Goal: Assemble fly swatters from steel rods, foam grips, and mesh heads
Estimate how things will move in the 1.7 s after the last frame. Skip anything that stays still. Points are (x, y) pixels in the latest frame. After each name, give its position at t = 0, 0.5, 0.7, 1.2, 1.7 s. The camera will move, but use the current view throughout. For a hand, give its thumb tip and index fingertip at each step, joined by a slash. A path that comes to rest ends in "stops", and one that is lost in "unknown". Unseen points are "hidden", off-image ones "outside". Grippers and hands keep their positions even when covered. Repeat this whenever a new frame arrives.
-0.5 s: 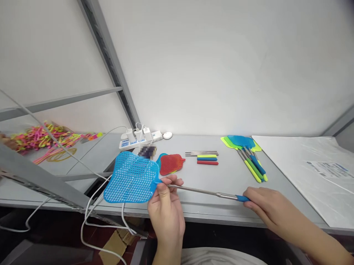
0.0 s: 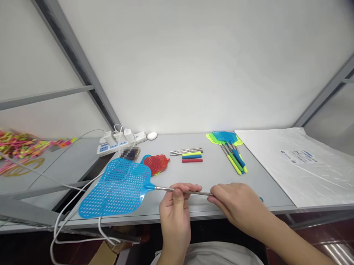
blue telescopic fly swatter: (171, 190) (178, 182) (165, 182) (161, 168) (169, 156)
left hand: (177, 189)/(187, 190) (175, 179)/(185, 178) (199, 182)/(213, 188) (167, 163)/(179, 168) (206, 157)/(216, 162)
right hand: (211, 197)/(218, 203) (245, 200)/(254, 208) (233, 197)/(243, 204) (277, 193)/(284, 198) (266, 185)/(268, 186)

